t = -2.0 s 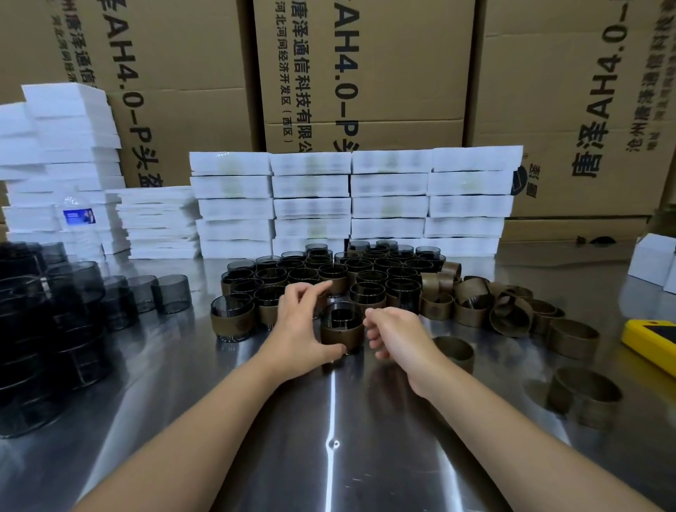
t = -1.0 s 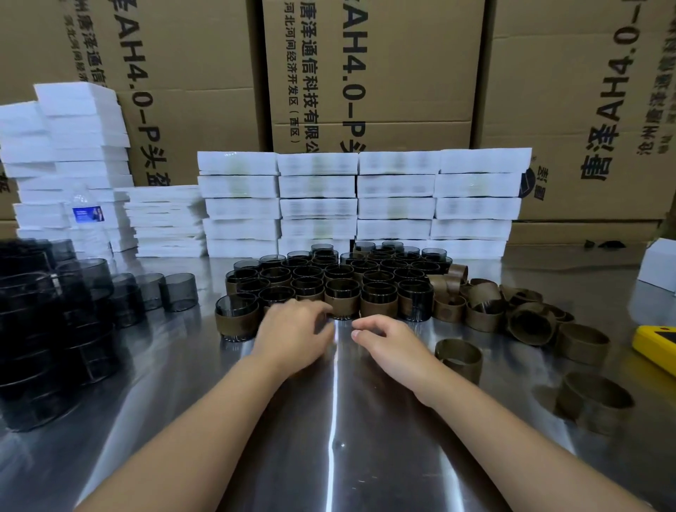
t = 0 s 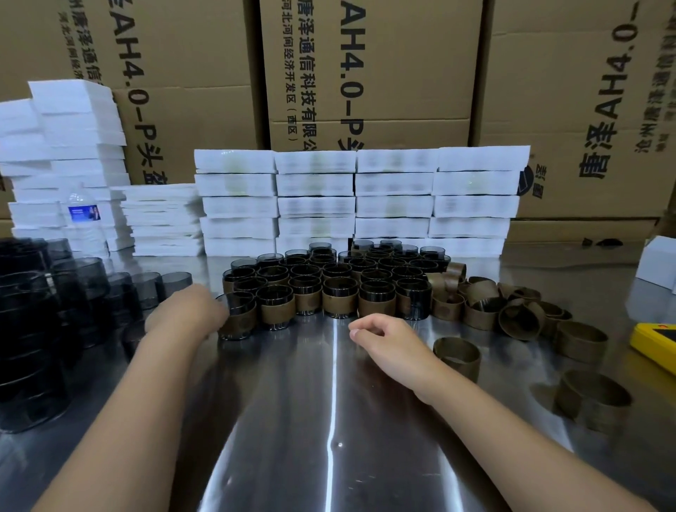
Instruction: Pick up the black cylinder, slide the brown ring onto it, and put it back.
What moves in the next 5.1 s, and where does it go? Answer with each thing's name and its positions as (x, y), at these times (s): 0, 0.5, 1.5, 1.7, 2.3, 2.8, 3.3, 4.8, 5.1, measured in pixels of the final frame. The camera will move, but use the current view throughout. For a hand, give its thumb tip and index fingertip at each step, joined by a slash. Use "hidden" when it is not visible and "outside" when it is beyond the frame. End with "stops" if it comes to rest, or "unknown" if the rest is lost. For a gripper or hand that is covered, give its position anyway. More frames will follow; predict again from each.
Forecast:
black translucent cylinder: (142, 342) (167, 345) (215, 359) (248, 364) (299, 349) (293, 337) (314, 318) (339, 323) (340, 317)
brown ring: (456, 358) (456, 358) hidden hidden (393, 346) (387, 343) (382, 332) (359, 301) (355, 296)
left hand: (214, 303)/(205, 321) (234, 317)/(218, 325) (255, 353)/(236, 327) (287, 375)/(295, 345) (334, 326)/(315, 326) (321, 352)/(303, 302) (341, 314)/(321, 295) (354, 301)/(354, 304) (353, 300)/(342, 294)
right hand: (352, 326)/(345, 326) (351, 330)/(344, 328) (425, 351)/(438, 328) (379, 351)/(398, 328) (372, 352)/(396, 311) (365, 354)/(381, 314) (365, 336)/(376, 304) (350, 320)/(354, 272) (359, 298)/(367, 277)

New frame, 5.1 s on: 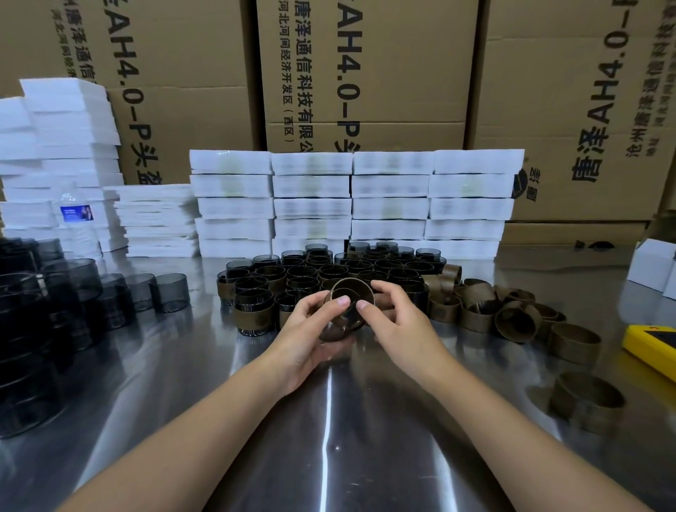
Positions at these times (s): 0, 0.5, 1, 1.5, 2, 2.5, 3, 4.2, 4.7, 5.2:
black translucent cylinder: (338, 320) (340, 318) (339, 316) (346, 314) (350, 314) (353, 317) (353, 316) (377, 318) (350, 324) (338, 317)
brown ring: (352, 299) (351, 304) (353, 310) (347, 308) (351, 310) (353, 317) (353, 319) (377, 316) (350, 328) (338, 321)
left hand: (350, 302)/(339, 297) (345, 313)/(343, 289) (348, 316)/(348, 289) (337, 303)/(356, 302) (331, 279)/(363, 297) (334, 285)/(364, 304) (331, 287)/(362, 304) (327, 319)/(335, 311) (301, 306)/(305, 308) (188, 301)/(157, 299)
right hand: (356, 300)/(364, 279) (360, 306)/(361, 284) (370, 308)/(367, 293) (364, 286)/(356, 300) (372, 279)/(349, 310) (376, 283)/(353, 303) (374, 285)/(349, 317) (368, 318)/(375, 290) (367, 337)/(349, 301) (365, 332)/(348, 309)

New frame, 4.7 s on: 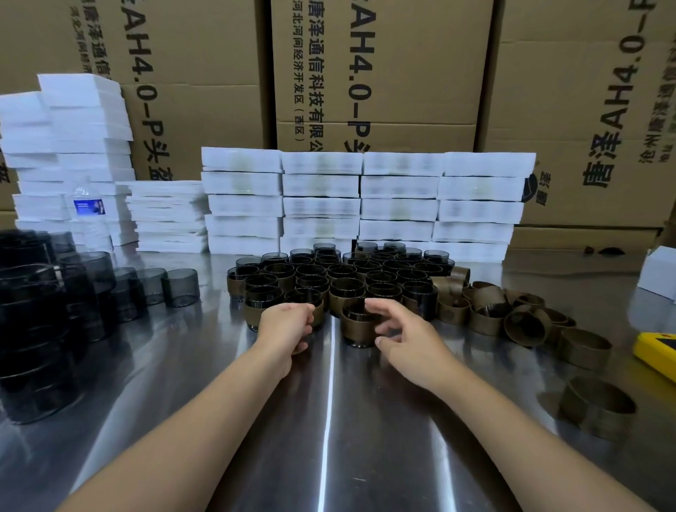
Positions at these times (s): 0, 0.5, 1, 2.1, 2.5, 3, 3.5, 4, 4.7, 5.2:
black translucent cylinder: (360, 323) (348, 316) stops
brown ring: (360, 327) (348, 320) stops
black translucent cylinder: hidden hidden hidden (69, 374) (134, 351) (195, 338) (216, 333) (315, 336) (312, 331) (307, 327)
brown ring: (598, 406) (598, 406) (598, 406) (598, 406) (598, 406) (571, 396) (547, 387) (398, 348) (388, 352) (386, 343)
left hand: (311, 304)/(315, 306) (200, 296)/(169, 293) (197, 306)/(142, 301) (198, 309)/(167, 323) (242, 317)/(211, 320) (281, 325)/(259, 327) (298, 322)/(284, 320) (334, 354)/(346, 316) (327, 348)/(335, 297) (323, 342)/(327, 301)
right hand: (377, 337)/(359, 300) (374, 332)/(359, 308) (368, 334)/(356, 324) (363, 338)/(351, 330) (363, 336)/(352, 332) (460, 363)/(484, 322) (508, 389)/(484, 339) (366, 349)/(390, 341) (370, 354)/(375, 349) (371, 344)/(371, 336)

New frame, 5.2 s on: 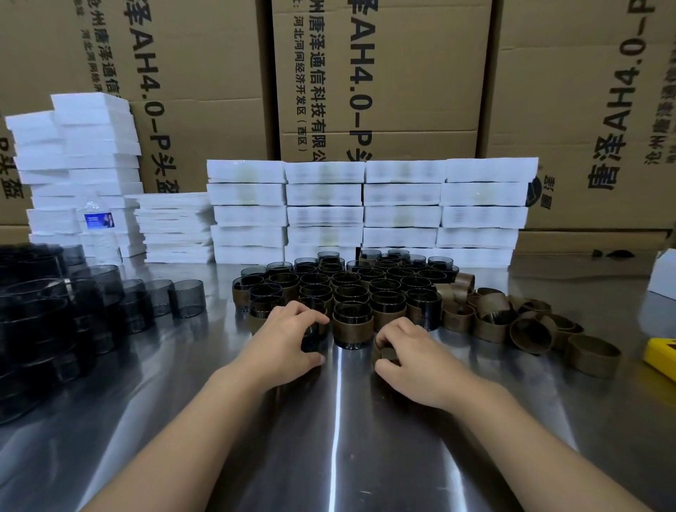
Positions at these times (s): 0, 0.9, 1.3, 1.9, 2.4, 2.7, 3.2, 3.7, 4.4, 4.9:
black translucent cylinder: (311, 337) (343, 345) (344, 345) (342, 330) (341, 327) (343, 327) (354, 322) (355, 323) (360, 321) (358, 311)
brown ring: (389, 353) (370, 321) (367, 329) (354, 310) (357, 321) (359, 322) (358, 316) (355, 321) (360, 324) (359, 312)
left hand: (327, 352)/(330, 311) (341, 292)/(374, 327) (359, 311)/(374, 322) (354, 309)/(355, 308) (356, 331)/(347, 304) (357, 335)/(358, 307) (352, 319)/(367, 309) (344, 293)/(369, 307) (340, 303)/(368, 308) (337, 297)/(349, 283)
right hand: (374, 354)/(375, 345) (359, 339)/(359, 306) (351, 349)/(359, 305) (358, 316)/(365, 292) (375, 323)/(368, 302) (377, 321)/(373, 305) (377, 298)/(367, 307) (378, 293)/(355, 312) (381, 294)/(353, 318) (380, 295)/(367, 292)

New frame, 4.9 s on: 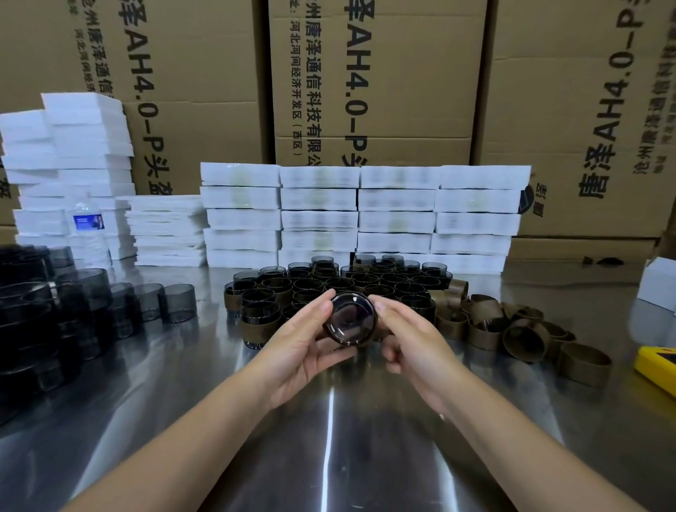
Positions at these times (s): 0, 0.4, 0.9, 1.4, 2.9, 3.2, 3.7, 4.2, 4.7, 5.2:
black translucent cylinder: (351, 319) (355, 336) (417, 326) (408, 338) (397, 350) (390, 349) (384, 357) stops
brown ring: (352, 320) (361, 331) (411, 324) (408, 342) (400, 354) (396, 353) (389, 352) stops
black translucent cylinder: hidden hidden hidden hidden hidden hidden (360, 306) (379, 359) (334, 323) (346, 335)
brown ring: (525, 340) (525, 340) (525, 340) (525, 340) (525, 340) (525, 340) (525, 340) (521, 345) (430, 315) (395, 318)
left hand: (330, 304)/(343, 289) (336, 314)/(354, 306) (277, 297)/(289, 295) (163, 285)/(145, 261) (83, 335)/(64, 326) (109, 334)/(98, 327) (376, 324)/(366, 310) (390, 354)/(373, 317) (330, 303)/(344, 311) (346, 311)/(356, 315)
right hand: (373, 302)/(361, 299) (356, 323)/(345, 323) (399, 303)/(406, 318) (390, 325)/(405, 335) (385, 332)/(400, 343) (383, 333)/(397, 345) (411, 305)/(416, 307) (505, 347)/(549, 341) (433, 304)/(431, 314) (399, 317)/(388, 282)

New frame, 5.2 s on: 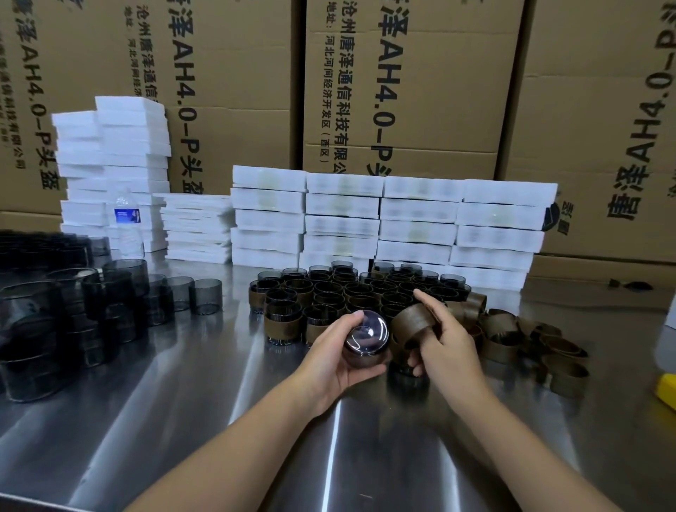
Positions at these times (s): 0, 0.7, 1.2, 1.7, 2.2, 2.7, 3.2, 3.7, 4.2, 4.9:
black translucent cylinder: (365, 338) (366, 347) (371, 349) (369, 356) (370, 358) (361, 341) (362, 340) (364, 345) (365, 334) (381, 341)
brown ring: (414, 325) (410, 330) (425, 334) (394, 337) (393, 344) (373, 321) (376, 330) (380, 343) (365, 329) (381, 344)
left hand: (367, 314)/(375, 320) (356, 310)/(378, 333) (359, 326)/(378, 335) (370, 318)/(392, 336) (384, 332)/(397, 336) (360, 317)/(374, 321) (365, 322)/(362, 315) (372, 333)/(361, 315) (351, 316)/(371, 321) (369, 315)/(393, 330)
right hand: (418, 324)/(408, 290) (410, 319)/(402, 309) (430, 321)/(418, 315) (398, 316)/(393, 306) (386, 320)/(379, 305) (384, 323)/(378, 312) (393, 330)/(374, 318) (395, 346)/(374, 328) (385, 330)/(381, 321) (395, 302)/(368, 328)

